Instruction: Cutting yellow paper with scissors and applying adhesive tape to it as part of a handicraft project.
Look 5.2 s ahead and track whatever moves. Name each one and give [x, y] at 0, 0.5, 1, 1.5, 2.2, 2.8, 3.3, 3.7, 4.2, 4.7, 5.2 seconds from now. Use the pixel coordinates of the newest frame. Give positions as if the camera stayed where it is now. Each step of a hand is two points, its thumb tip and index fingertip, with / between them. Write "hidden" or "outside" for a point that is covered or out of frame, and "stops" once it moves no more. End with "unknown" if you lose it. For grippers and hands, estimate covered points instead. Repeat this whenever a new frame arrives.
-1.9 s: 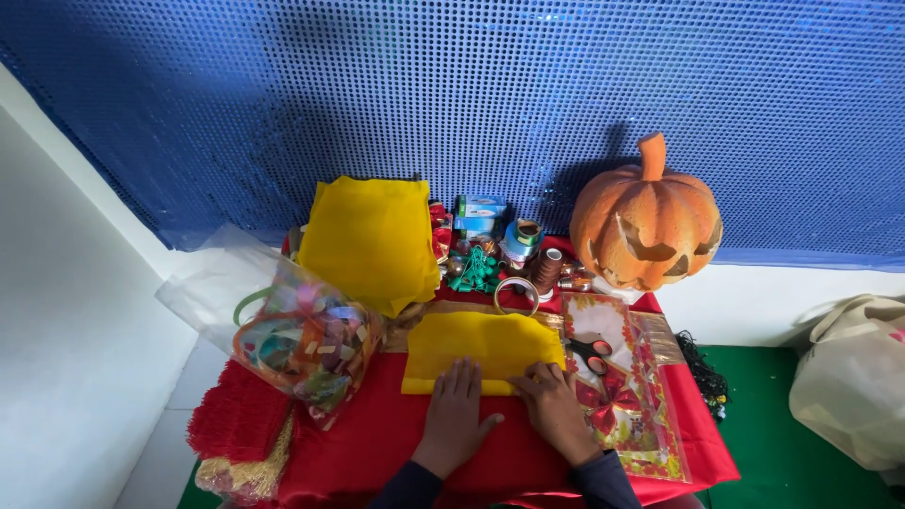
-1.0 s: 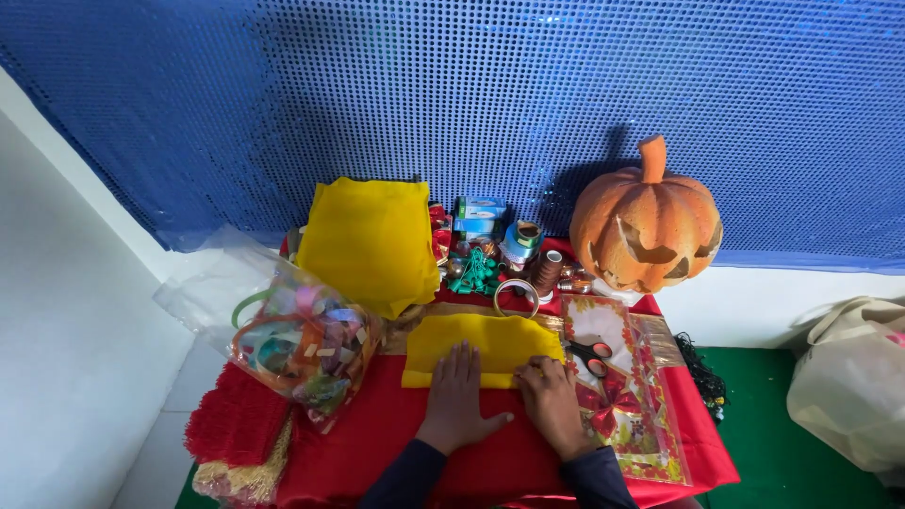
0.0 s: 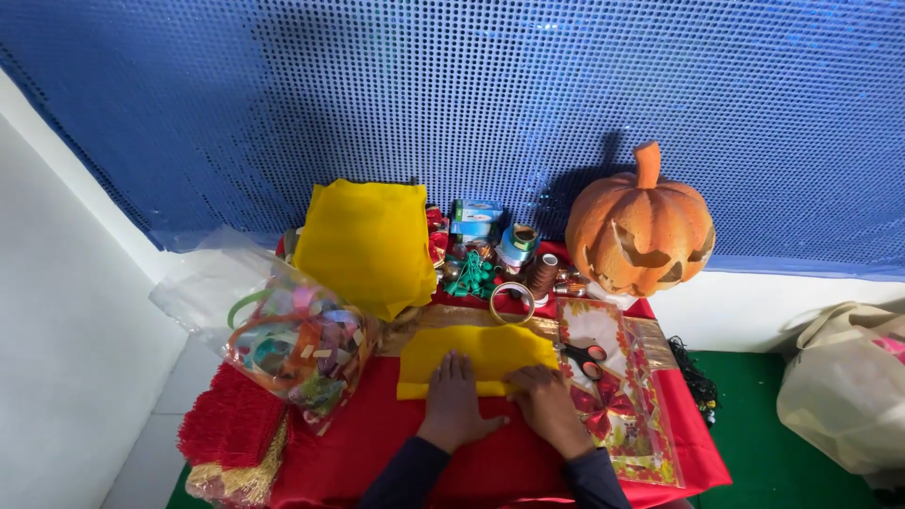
yellow paper sheet: [478, 362] [473, 386] [476, 382] [476, 380] [477, 375] [477, 371] [477, 367] [477, 364] [477, 361] stops
left hand: [509, 420]/[466, 354] [512, 467]/[473, 410] [524, 476]/[467, 397] [507, 455]/[467, 382] [498, 430]/[465, 364] [495, 411]/[463, 349] [493, 403]/[466, 340] [493, 397]/[468, 332] [493, 387]/[474, 322] [484, 377]/[471, 315] [487, 371]/[469, 312]
right hand: [512, 395]/[504, 381] [512, 411]/[503, 401] [510, 414]/[503, 390] [513, 411]/[506, 382] [500, 409]/[498, 381] [489, 398]/[495, 365] [488, 392]/[494, 358] [486, 382]/[493, 349] [487, 372]/[489, 339] [481, 360]/[484, 333] [483, 352]/[480, 330]

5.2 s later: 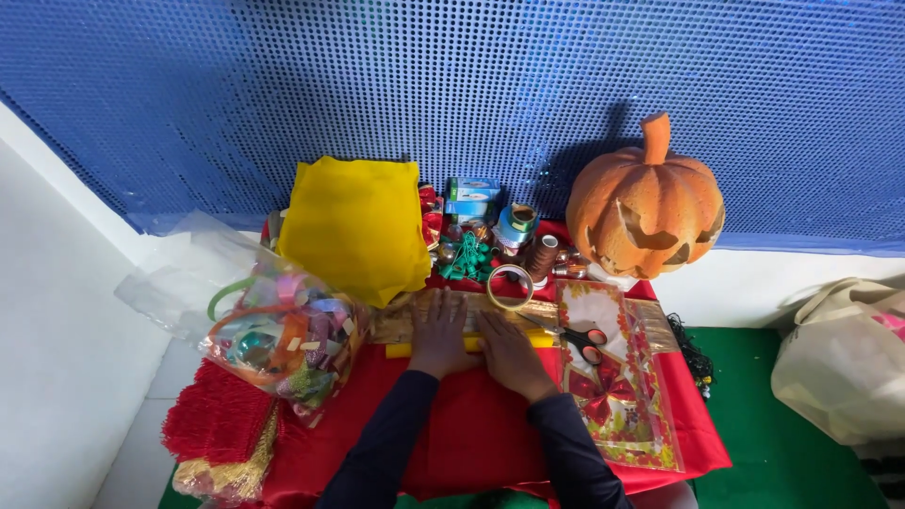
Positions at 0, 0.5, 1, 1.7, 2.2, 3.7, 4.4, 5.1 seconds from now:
left hand: [484, 360]/[465, 299] [485, 352]/[465, 291] [477, 347]/[470, 312] [473, 352]/[466, 340] [469, 352]/[464, 339] [471, 366]/[460, 356] [474, 369]/[458, 359] [465, 325]/[457, 331]
right hand: [480, 341]/[476, 317] [476, 333]/[479, 330] [476, 334]/[483, 329] [480, 345]/[479, 335] [476, 348]/[477, 335] [402, 293]/[406, 288] [459, 270]/[460, 272] [521, 290]/[531, 292]

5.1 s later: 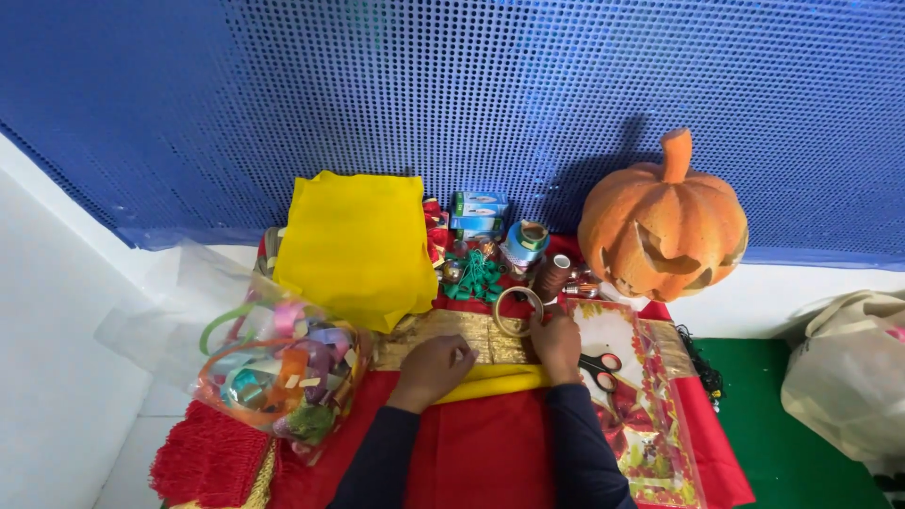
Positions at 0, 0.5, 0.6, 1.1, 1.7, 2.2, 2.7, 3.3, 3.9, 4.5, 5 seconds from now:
roll of adhesive tape: [518, 311] [478, 342] [475, 348] [461, 337] [477, 341] [473, 341] [466, 340] [463, 343] [461, 343] [450, 343] [450, 342]
left hand: [476, 355]/[468, 360] [483, 344]/[462, 304] [464, 328]/[470, 313] [440, 320]/[448, 324] [485, 354]/[478, 333] [485, 349]/[479, 331] [482, 348]/[476, 318] [478, 349]/[478, 323] [476, 348]/[475, 325] [469, 339]/[468, 324] [462, 345]/[467, 320]
right hand: [532, 312]/[542, 312] [496, 331]/[498, 322] [491, 331]/[491, 323] [488, 334]/[488, 325] [501, 330]/[502, 332] [500, 335]/[500, 331] [500, 331]/[500, 330] [498, 333]/[499, 330] [505, 333]/[504, 326] [606, 381]/[608, 370] [598, 377]/[600, 366]

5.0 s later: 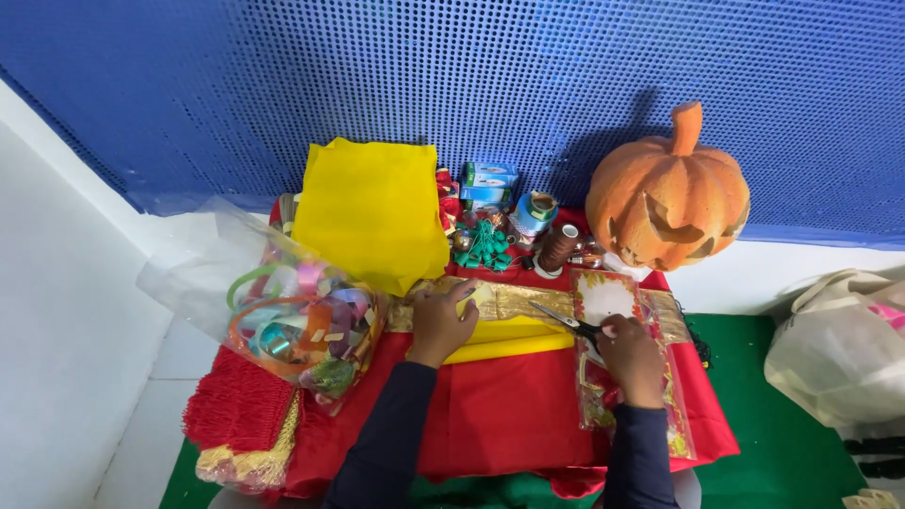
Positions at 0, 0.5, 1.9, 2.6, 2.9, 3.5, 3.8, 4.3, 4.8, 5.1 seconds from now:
roll of adhesive tape: [460, 303] [475, 310] [461, 314] [458, 311] [459, 310] [444, 305] [438, 303] [444, 310] stops
black and orange scissors: [581, 328] [581, 329] [581, 329] [577, 328] [576, 329] [556, 330] [517, 350] [508, 344] stops
left hand: [472, 305]/[476, 282] [481, 317]/[493, 289] [480, 314]/[474, 313] [479, 308]/[468, 306] [481, 308]/[467, 306] [468, 298]/[459, 300] [459, 291]/[452, 299] [466, 304]/[461, 305] stops
right hand: [599, 336]/[601, 327] [502, 308]/[507, 304] [549, 320]/[554, 305] [600, 347]/[600, 319] [596, 350]/[591, 330] [544, 362]/[549, 334] [518, 384]/[518, 365] [504, 368]/[498, 361] stops

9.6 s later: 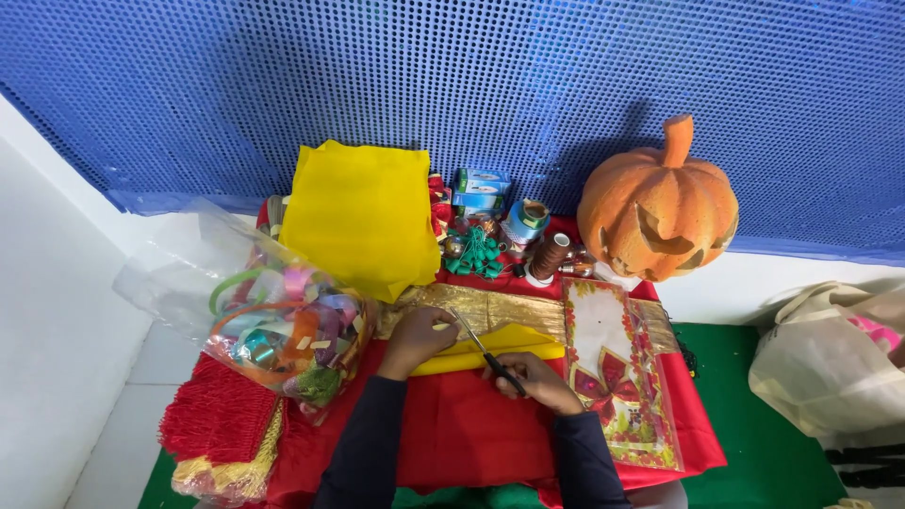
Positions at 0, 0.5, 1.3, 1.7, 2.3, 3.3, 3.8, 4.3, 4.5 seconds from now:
roll of adhesive tape: [438, 327] [437, 324] [437, 326] [452, 331] [455, 333] [472, 384] [472, 386] [479, 389] [482, 392]
black and orange scissors: [488, 356] [487, 356] [488, 355] [486, 348] [492, 352] [560, 337] [565, 345] [560, 371] [583, 361]
left hand: [464, 326]/[458, 321] [465, 326]/[458, 321] [462, 324]/[457, 323] [468, 313]/[451, 285] [459, 325]/[463, 315] [485, 350]/[514, 337] [487, 354]/[517, 341] [493, 353]/[523, 347] [493, 357]/[525, 349]
right hand: [490, 381]/[485, 383] [491, 381]/[483, 381] [488, 379]/[483, 376] [482, 372]/[484, 344] [496, 370]/[489, 339] [521, 348]/[541, 335] [533, 354]/[553, 343] [529, 359]/[545, 359] [551, 364]/[570, 357]

